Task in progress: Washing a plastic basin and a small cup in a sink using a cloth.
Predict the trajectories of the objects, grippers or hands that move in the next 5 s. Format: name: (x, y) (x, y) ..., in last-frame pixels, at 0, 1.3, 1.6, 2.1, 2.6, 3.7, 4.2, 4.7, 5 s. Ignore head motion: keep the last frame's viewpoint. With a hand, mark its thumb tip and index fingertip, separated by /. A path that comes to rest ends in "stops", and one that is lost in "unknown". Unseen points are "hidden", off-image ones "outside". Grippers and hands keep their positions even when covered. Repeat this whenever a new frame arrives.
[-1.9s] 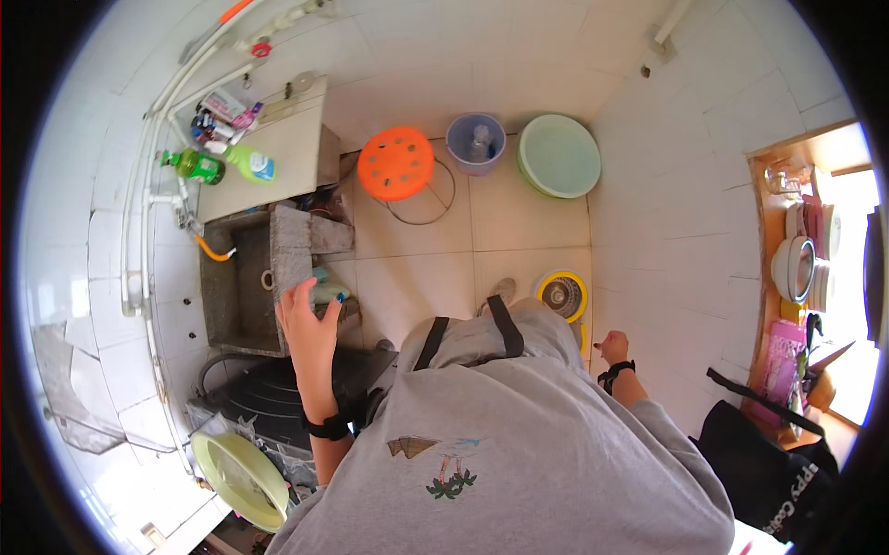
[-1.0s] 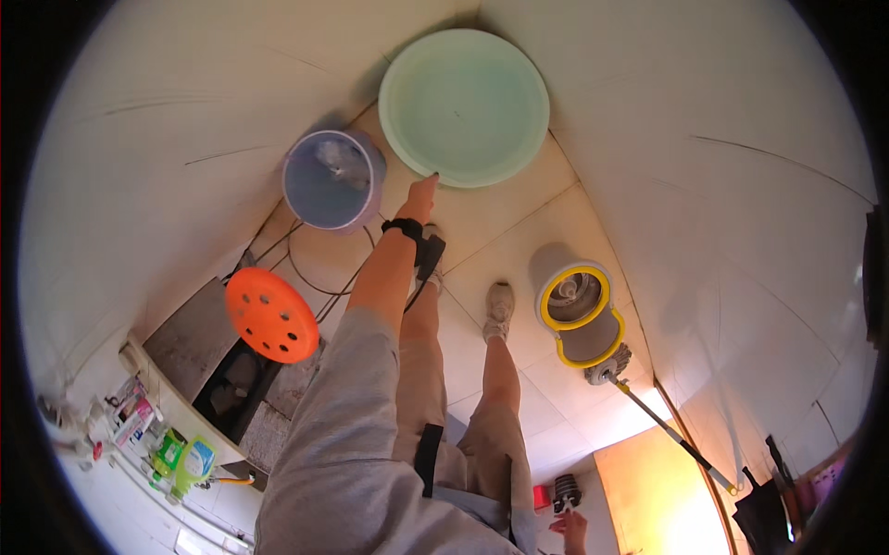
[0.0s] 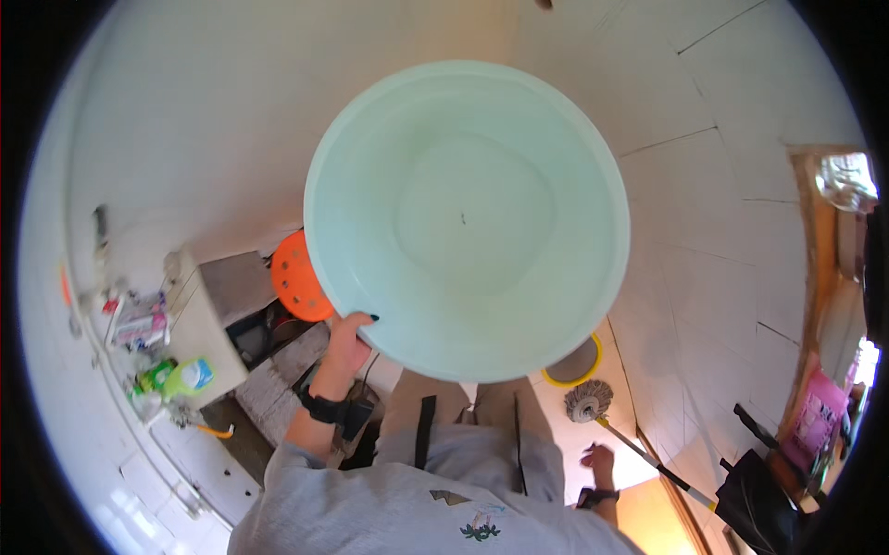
mint green plastic basin: (467, 221) (284, 518) (267, 516) (251, 506) (266, 438) stops
small gray cloth: hidden outside outside hidden hidden hidden outside (350, 553) (341, 533)
left hand: (371, 321)/(367, 294) (325, 535)/(322, 532) (297, 525)/(297, 528) (279, 511)/(279, 515) (293, 454)/(295, 456) outside outside outside (333, 543)/(321, 537)
right hand: (595, 446)/(587, 454) (350, 398)/(354, 394) (285, 401)/(288, 397) (244, 400)/(249, 394) (255, 375)/(261, 371) (261, 434)/(257, 429) (284, 446)/(286, 440) (234, 429)/(234, 426) (200, 418)/(198, 403)

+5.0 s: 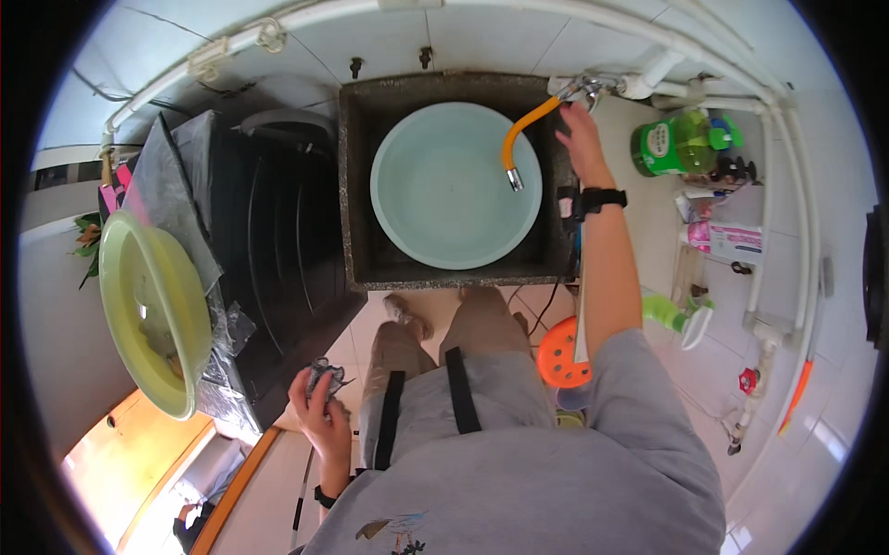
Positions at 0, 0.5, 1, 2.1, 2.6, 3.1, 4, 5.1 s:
small gray cloth: (325, 379) (408, 274) (456, 243) (458, 146) (450, 160) (487, 158) (609, 164) (699, 109)
orange flexible faucet spout: (518, 129) (518, 129) (514, 121) (497, 86) stops
chrome faucet lever handle: (590, 94) (586, 108) (586, 108) (586, 108) (578, 108) stops
left hand: (327, 402)/(330, 376) (408, 288)/(416, 265) (446, 241)/(455, 235) (438, 138)/(457, 134) (446, 152)/(447, 146) (428, 199)/(427, 216) (601, 152)/(607, 149) (675, 95)/(681, 89)
right hand: (567, 113)/(574, 105) (562, 146)/(563, 142) (495, 166)/(504, 158) (546, 129)/(556, 121) (590, 120)/(581, 113) (535, 195)/(515, 198) (831, 313)/(816, 279) (728, 121)/(721, 131)

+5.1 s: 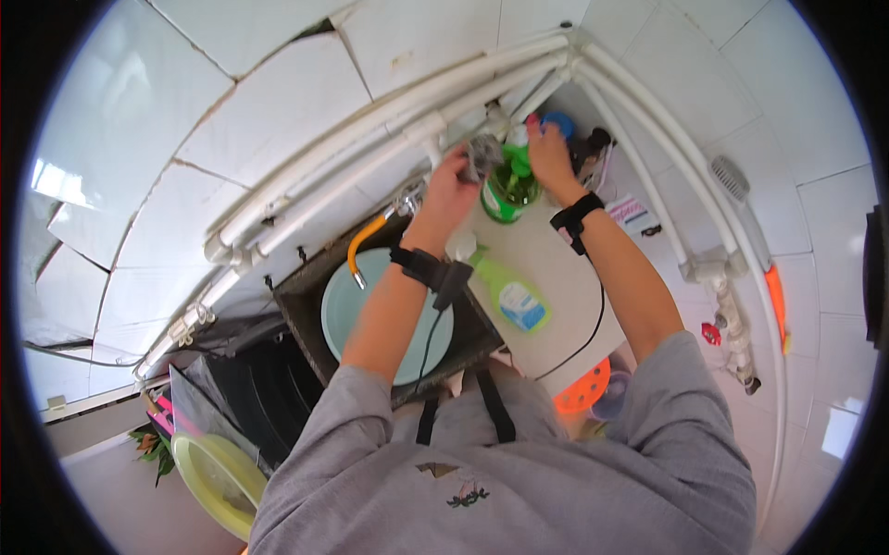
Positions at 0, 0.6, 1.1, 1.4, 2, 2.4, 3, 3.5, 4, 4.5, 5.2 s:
mint green plastic basin: (385, 316) (385, 316) (385, 316) (385, 316) (385, 316) (385, 316) (385, 316) (396, 314) (403, 311) stops
small gray cloth: (482, 157) (344, 331) (303, 384) (285, 416) (302, 387) (339, 366) (378, 384) (394, 299) (371, 294) (427, 282) (406, 281)
light green spray bottle: (508, 291) (500, 283) (581, 269) (596, 244) stops
left hand: (461, 159)/(469, 143) (317, 329)/(329, 314) (297, 377)/(300, 364) (262, 393)/(280, 417) (279, 364)/(299, 371) (321, 377)/(335, 359) (376, 390)/(381, 377) (369, 370)/(355, 367) (362, 359)/(354, 354) stops
right hand: (530, 126)/(540, 133) (499, 293)/(506, 268) (583, 264)/(603, 251) (599, 254)/(633, 249) (431, 341)/(428, 333) (338, 351)/(352, 346) (368, 366)/(378, 363) (402, 304)/(404, 297) (372, 304)/(374, 298) (425, 289)/(429, 287) (409, 296)/(407, 291)

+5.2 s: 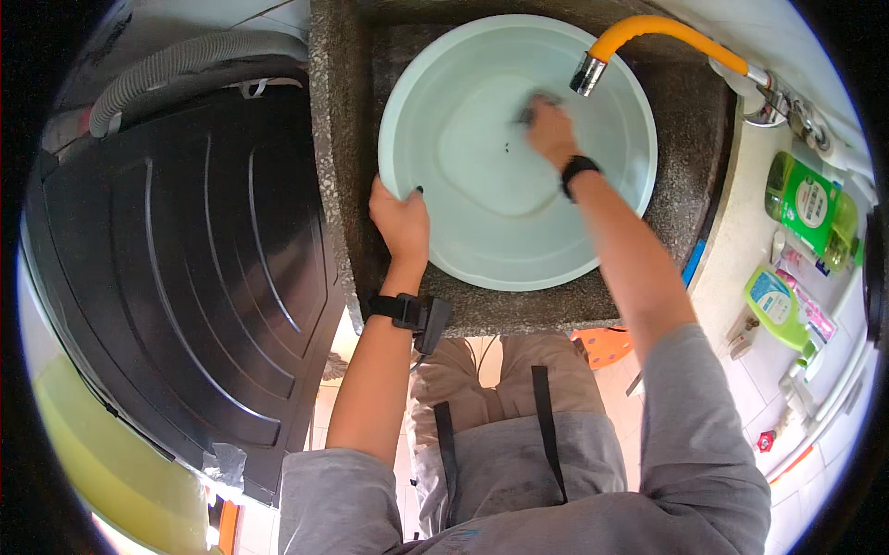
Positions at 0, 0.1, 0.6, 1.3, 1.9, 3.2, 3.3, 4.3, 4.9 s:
small gray cloth: (536, 108) (465, 133) (461, 138) (558, 172) (503, 245) (495, 287) (514, 286) (591, 192) (590, 132)
right hand: (526, 131)/(524, 120) (481, 152)/(474, 140) (472, 151)/(470, 147) (554, 186)/(557, 183) (513, 256)/(509, 241) (502, 323)/(506, 277) (507, 320)/(513, 275) (578, 225)/(579, 197) (604, 161)/(592, 134)

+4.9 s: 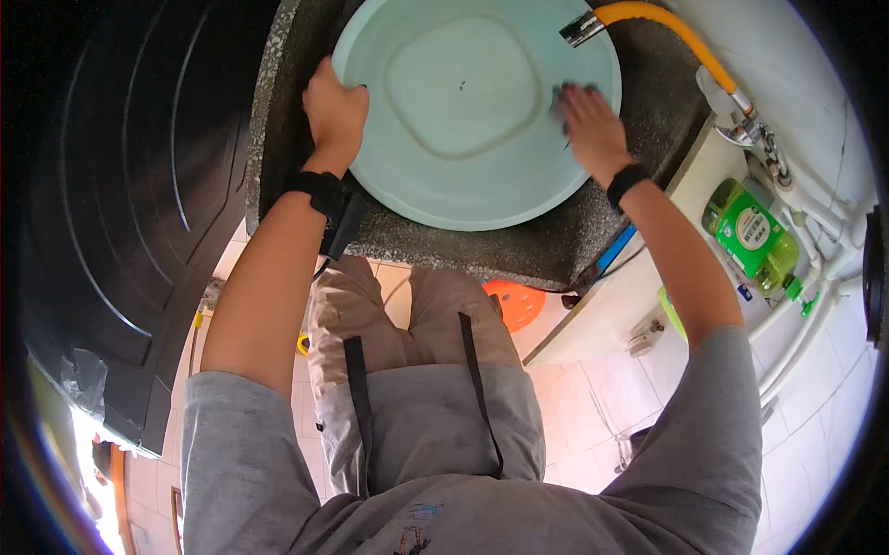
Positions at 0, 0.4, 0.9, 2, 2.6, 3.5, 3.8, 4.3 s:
mint green plastic basin: (474, 94) (483, 94) (485, 97) (434, 108) (434, 113) (464, 122) (441, 115) (396, 105)
small gray cloth: (567, 104) (578, 132) (505, 191) (451, 232) (347, 237) (490, 231) (319, 234) (376, 267)
left hand: (357, 87)/(349, 64) (359, 88)/(351, 65) (362, 87)/(362, 66) (311, 225)/(312, 215) (320, 222)/(316, 213) (306, 113)/(325, 56) (298, 235)/(288, 187) (293, 283)/(282, 267)
right hand: (570, 133)/(567, 106) (550, 169)/(565, 134) (492, 208)/(506, 186) (405, 285)/(406, 250) (371, 318)/(381, 248) (468, 275)/(487, 222) (363, 296)/(326, 249) (403, 298)/(396, 252)

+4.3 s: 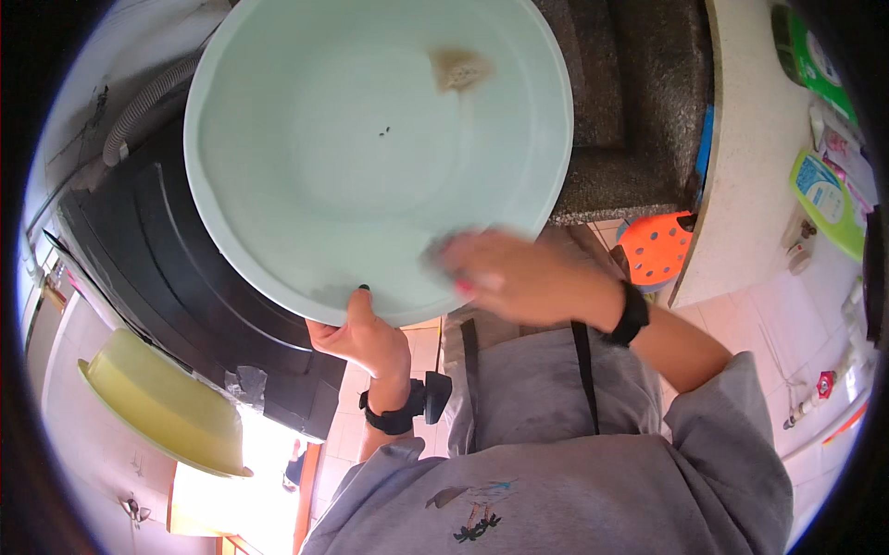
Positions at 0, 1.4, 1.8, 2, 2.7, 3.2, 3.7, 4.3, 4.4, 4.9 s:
mint green plastic basin: (379, 137) (374, 141) (375, 149) (375, 139) (337, 166) (340, 170) (357, 156) (362, 146) (364, 139) (334, 161)
small gray cloth: (444, 255) (441, 267) (488, 223) (505, 154) (420, 215) (431, 241) (483, 225) (429, 274) (423, 266) (448, 249)
left hand: (362, 287)/(349, 279) (219, 228)/(213, 210) (227, 214)/(213, 166) (270, 272)/(241, 233) (329, 333)/(298, 323) (332, 327)/(303, 317) (341, 310)/(315, 300) (362, 307)/(330, 300) (367, 304)/(338, 295) (194, 252)/(171, 223)
right hand: (469, 275)/(466, 236) (465, 288)/(457, 273) (498, 264)/(497, 205) (479, 206)/(501, 152) (414, 240)/(428, 203) (443, 280)/(436, 241) (485, 268)/(491, 223) (454, 323)/(432, 286) (435, 304)/(422, 285) (459, 293)/(453, 262)

